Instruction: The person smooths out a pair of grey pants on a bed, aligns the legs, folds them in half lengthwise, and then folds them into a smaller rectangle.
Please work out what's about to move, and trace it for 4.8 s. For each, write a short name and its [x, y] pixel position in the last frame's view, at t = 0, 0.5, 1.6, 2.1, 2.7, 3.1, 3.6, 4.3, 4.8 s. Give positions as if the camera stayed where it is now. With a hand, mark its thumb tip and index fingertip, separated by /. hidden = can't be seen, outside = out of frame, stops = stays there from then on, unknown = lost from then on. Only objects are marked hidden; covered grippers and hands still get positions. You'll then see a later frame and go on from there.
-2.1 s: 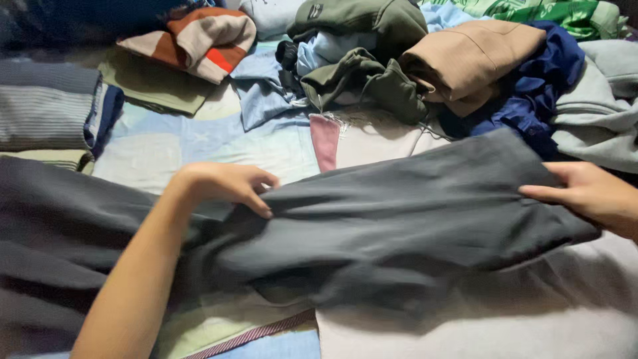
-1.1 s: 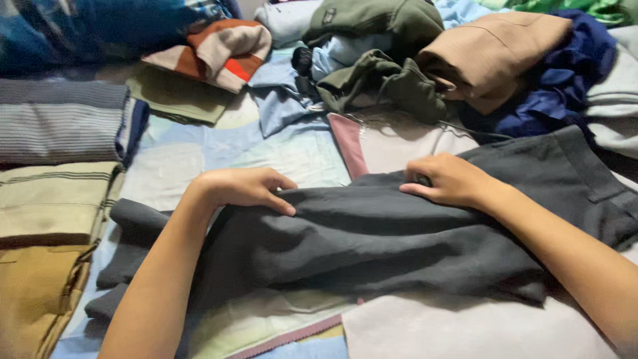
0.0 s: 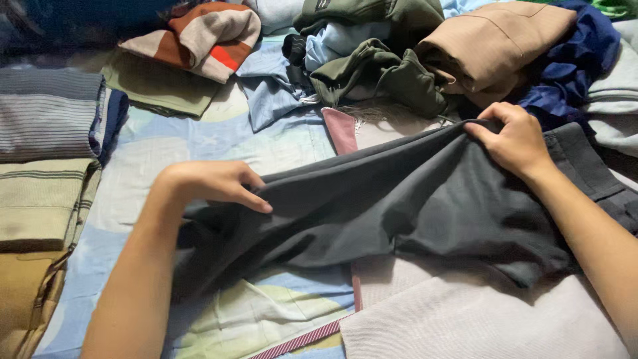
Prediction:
dark grey pants: [399, 204] [399, 189] [384, 190] [387, 187] [323, 216] [325, 224] [330, 224] [313, 222] [278, 232]
left hand: [264, 211]/[239, 207] [219, 179]/[200, 185] [198, 178]/[205, 173] [197, 172]/[205, 175] outside [57, 212]/[43, 201] [41, 205]/[11, 179] [39, 212]/[27, 214] [53, 218]/[22, 212]
right hand: [469, 127]/[481, 123] [484, 133]/[499, 130] [473, 143]/[487, 139] [473, 142]/[487, 139] [370, 159]/[377, 153] [367, 160]/[376, 155] [364, 161]/[371, 154] [266, 184]/[282, 169] [119, 193]/[133, 183]

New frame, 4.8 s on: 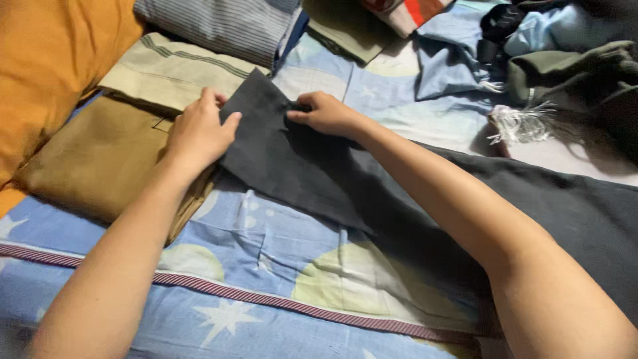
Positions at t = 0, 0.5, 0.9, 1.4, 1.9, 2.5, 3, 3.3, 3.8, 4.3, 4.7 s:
dark grey pants: [409, 214] [390, 212] [419, 204] [447, 224] [448, 217] [490, 223] [543, 223] [542, 225] [544, 226] [501, 227] [503, 220]
left hand: [238, 115]/[219, 100] [242, 117]/[222, 104] [227, 110]/[225, 106] [251, 147]/[256, 142] [234, 114]/[221, 85] [398, 254]/[425, 212] [460, 263]/[516, 236] [456, 255]/[510, 236] [426, 246]/[493, 231] [401, 241]/[441, 203] [482, 296]/[531, 275]
right hand: [287, 114]/[295, 110] [287, 88]/[286, 86] [334, 128]/[342, 121] [420, 163]/[429, 154] [432, 148]/[452, 148] outside [636, 356]/[581, 289] outside/[629, 312] outside outside outside/[589, 322]

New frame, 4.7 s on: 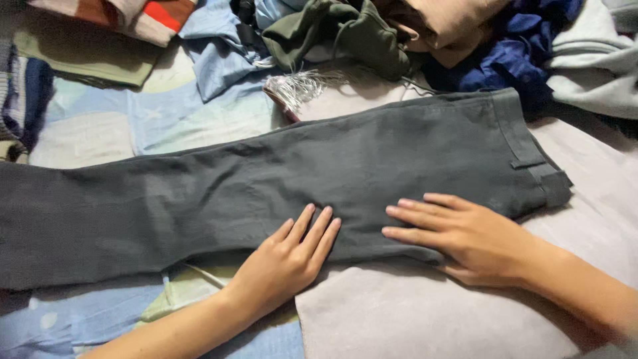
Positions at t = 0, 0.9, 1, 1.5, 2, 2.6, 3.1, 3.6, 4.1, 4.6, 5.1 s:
dark grey pants: [299, 184] [305, 186] [297, 187] [294, 192] [340, 222] [368, 177] [370, 162] [400, 175] [413, 183] [411, 188] [402, 185]
left hand: [313, 254]/[333, 217] [28, 265]/[57, 237] outside/[1, 247] outside/[20, 217] [147, 189]/[132, 143] [377, 219]/[400, 191] [379, 198]/[436, 180] [359, 212]/[396, 180] [323, 146]/[317, 126] [317, 143]/[304, 130] [295, 142]/[277, 130]
right hand: [442, 267]/[384, 228] [215, 248]/[186, 227] [215, 251]/[185, 231] [214, 249]/[186, 228] [234, 220]/[212, 203] [379, 148]/[368, 143] [417, 113]/[407, 111] [482, 123]/[488, 135] [506, 120]/[525, 136] [518, 139]/[529, 110] [503, 139]/[522, 132]

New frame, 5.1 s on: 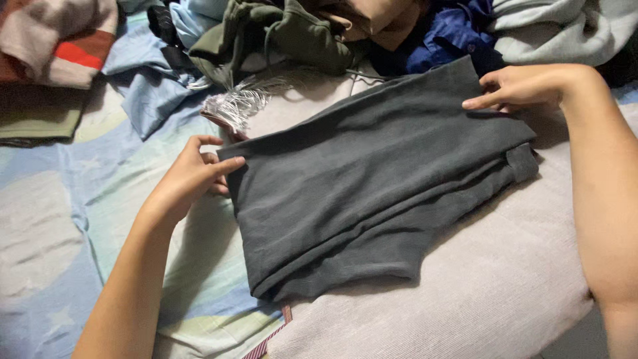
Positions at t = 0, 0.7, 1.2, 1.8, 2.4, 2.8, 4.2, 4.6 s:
dark grey pants: [369, 179] [368, 176] [238, 163] [207, 217] [173, 242] [190, 241] [178, 215] [187, 213]
left hand: [242, 157]/[221, 145] [240, 194]/[238, 180] [9, 213]/[12, 186] [63, 305]/[66, 265] outside/[134, 309] outside/[130, 318] [66, 329]/[17, 346] [67, 321]/[16, 302]
right hand: [466, 111]/[484, 99] [448, 94]/[451, 85] [357, 54]/[355, 39] [324, 149]/[325, 102] [261, 291]/[222, 290] [225, 323]/[203, 315] [180, 245]/[159, 240] [186, 321]/[140, 287]

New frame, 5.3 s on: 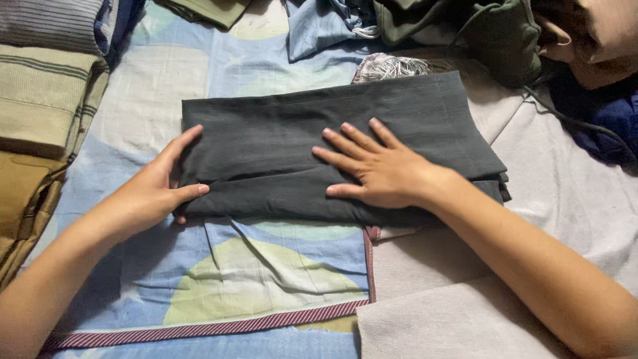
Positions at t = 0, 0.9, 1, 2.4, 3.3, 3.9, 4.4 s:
dark grey pants: [339, 155] [345, 156] [342, 163] [339, 168] [345, 171] stops
left hand: [212, 188]/[211, 134] [206, 248]/[210, 229] [203, 259]/[221, 233] [224, 238]/[239, 203] [196, 243]/[220, 201] [204, 250]/[223, 203] [213, 241]/[271, 195]
right hand: [329, 195]/[314, 150] [367, 238]/[346, 175] [358, 259]/[327, 188] [499, 154]/[496, 131] [535, 133]/[526, 112] [496, 166]/[488, 155] [494, 130]/[476, 117]

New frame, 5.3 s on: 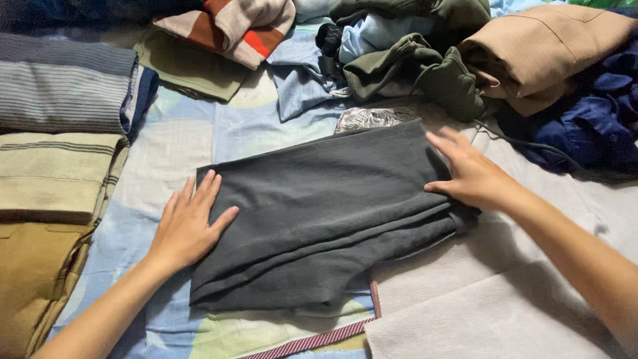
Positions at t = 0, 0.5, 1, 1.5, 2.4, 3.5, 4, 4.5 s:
dark grey pants: [329, 209] [316, 212] [312, 194] [316, 190] [332, 189] [301, 204] [293, 253] [200, 19]
left hand: [237, 214]/[215, 175] [184, 300]/[212, 266] [199, 262]/[194, 246] [203, 238]/[193, 214] [199, 227]/[187, 202] [116, 171]/[234, 152] [226, 172]/[249, 180] [156, 55]/[143, 34]
right hand: [427, 188]/[423, 129] [352, 296]/[312, 259] [333, 230]/[335, 225] [323, 211]/[341, 200] [296, 253]/[286, 206] [366, 110]/[318, 135] [339, 124]/[308, 142] [314, 10]/outside

